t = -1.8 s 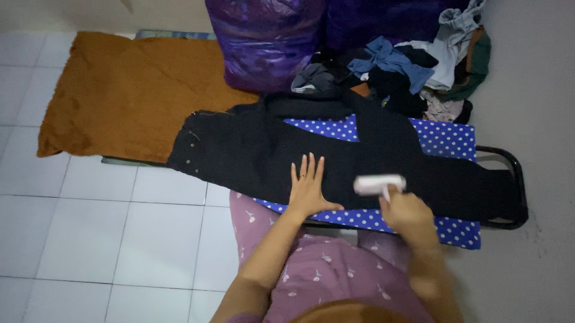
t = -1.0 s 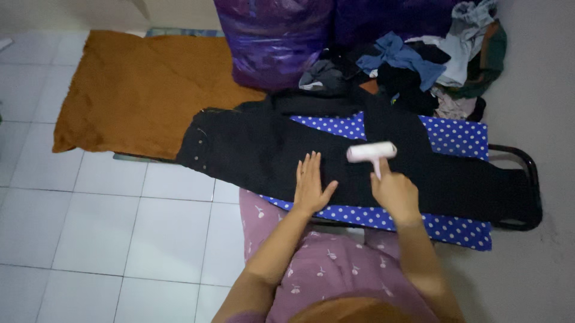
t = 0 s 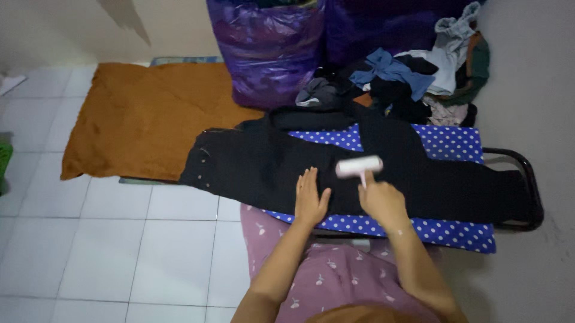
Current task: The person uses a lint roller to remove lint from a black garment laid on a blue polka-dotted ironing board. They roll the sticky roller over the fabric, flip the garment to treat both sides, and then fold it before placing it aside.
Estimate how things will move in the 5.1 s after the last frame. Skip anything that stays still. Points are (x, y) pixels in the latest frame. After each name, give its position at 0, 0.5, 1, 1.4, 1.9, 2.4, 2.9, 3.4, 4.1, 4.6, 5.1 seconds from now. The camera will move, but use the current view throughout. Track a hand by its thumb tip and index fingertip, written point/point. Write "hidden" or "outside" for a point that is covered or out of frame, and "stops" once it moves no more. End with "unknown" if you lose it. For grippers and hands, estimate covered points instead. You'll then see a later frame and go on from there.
pink lint roller: (359, 168) (430, 211) (433, 155) (445, 200) (485, 202) outside (558, 171) (405, 172) (449, 211) (320, 165) (475, 219)
long black trousers: (334, 178) (342, 172) (341, 170) (346, 171) (343, 173) (341, 198) (342, 175) (343, 174) (337, 174) (335, 165) (334, 174)
left hand: (329, 189)/(313, 168) (377, 200)/(372, 172) (372, 199)/(366, 172) (293, 166)/(266, 155) (242, 184)/(218, 200) (206, 179)/(202, 165) (233, 147)/(224, 140) (336, 173)/(336, 161) (302, 166)/(310, 151) (265, 165)/(289, 156) (317, 172)/(305, 156)
right hand: (360, 187)/(369, 173) (434, 236)/(446, 219) (424, 174)/(441, 162) (459, 230)/(467, 214) (446, 211)/(458, 206) (554, 218)/(574, 213) (531, 190)/(541, 184) (415, 199)/(415, 197) (461, 211)/(466, 208) (328, 170)/(330, 168) (485, 212)/(503, 218)

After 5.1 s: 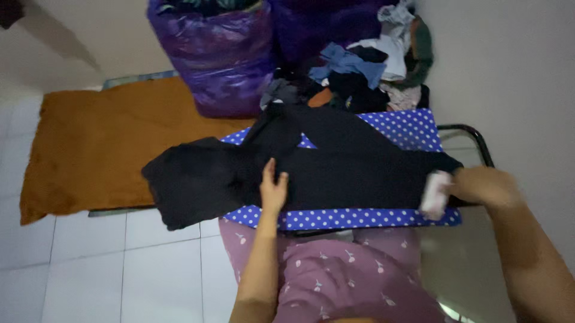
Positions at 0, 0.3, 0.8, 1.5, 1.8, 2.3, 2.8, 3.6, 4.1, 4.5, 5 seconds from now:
pink lint roller: (437, 195) (447, 168) (405, 181) (416, 141) (423, 155) (479, 162) (429, 171) (414, 138) (412, 137) (411, 135) (418, 136)
long black trousers: (305, 172) (315, 164) (316, 165) (293, 111) (335, 139) outside outside stops
small black shorts: (356, 92) (356, 92) (356, 92) (356, 92) (356, 92) (356, 92) (356, 92) (356, 92) (356, 92) (376, 89) (397, 43)
left hand: (285, 174)/(271, 160) (307, 165)/(274, 135) (291, 166)/(255, 145) (254, 89)/(254, 80) (345, 163)/(349, 140) outside (373, 152)/(366, 139) (333, 131)/(319, 120) (350, 112)/(345, 107) (364, 78)/(362, 75) (368, 57)/(359, 55)
right hand: (443, 187)/(460, 190) (468, 201)/(461, 211) (418, 207)/(410, 210) (426, 175)/(418, 176) (432, 187)/(424, 190) (480, 198)/(467, 197) (432, 207)/(428, 205) (396, 167)/(408, 163) (397, 168)/(409, 164) (395, 167)/(407, 163) (399, 164)/(412, 160)

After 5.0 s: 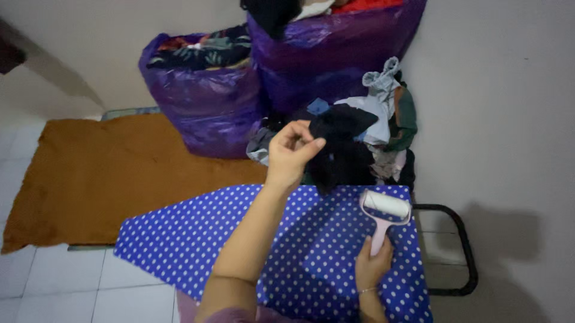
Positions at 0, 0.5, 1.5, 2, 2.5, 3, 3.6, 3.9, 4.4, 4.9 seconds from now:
pink lint roller: (385, 212) (372, 245) (335, 287) stops
small black shorts: (340, 144) (304, 236) (260, 320) (254, 299) (269, 302) (243, 299) (229, 321) (239, 310) (238, 302) (276, 289)
left hand: (321, 143)/(311, 141) (288, 233)/(283, 218) (255, 255)/(259, 245) (284, 303)/(279, 302) outside (223, 237)/(228, 242) (254, 301)/(253, 269) (223, 253)/(224, 245) (284, 320)/(281, 301) outside
right hand: (368, 237)/(382, 234) (359, 266)/(375, 260) (287, 284)/(293, 268) (291, 267)/(286, 255) (291, 246)/(279, 247) (314, 279)/(316, 256) (274, 274)/(279, 272) (294, 279)/(296, 286) (295, 283)/(291, 274) (327, 279)/(324, 265)

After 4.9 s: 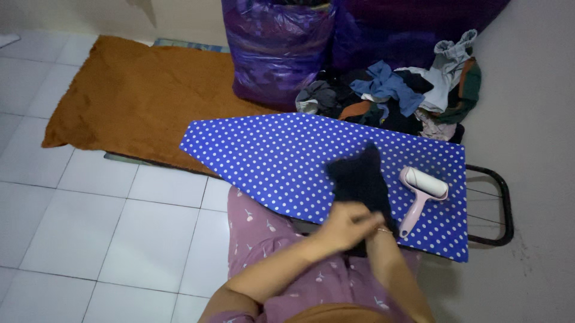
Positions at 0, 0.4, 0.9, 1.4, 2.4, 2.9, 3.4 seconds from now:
small black shorts: (361, 187) (336, 206) (284, 160) (360, 168) (348, 160) (388, 123) (340, 174)
left hand: (379, 220)/(371, 225) (314, 160)/(318, 167) (329, 167)/(333, 166) (349, 166)/(338, 160) (324, 179)/(327, 168) (352, 136)/(367, 126) (308, 135)/(312, 125)
right hand: (385, 205)/(383, 195) (354, 218)/(346, 210) (351, 195)/(370, 174) (416, 146)/(414, 140) (363, 199)/(360, 186) (391, 191)/(390, 180) (330, 208)/(321, 203)

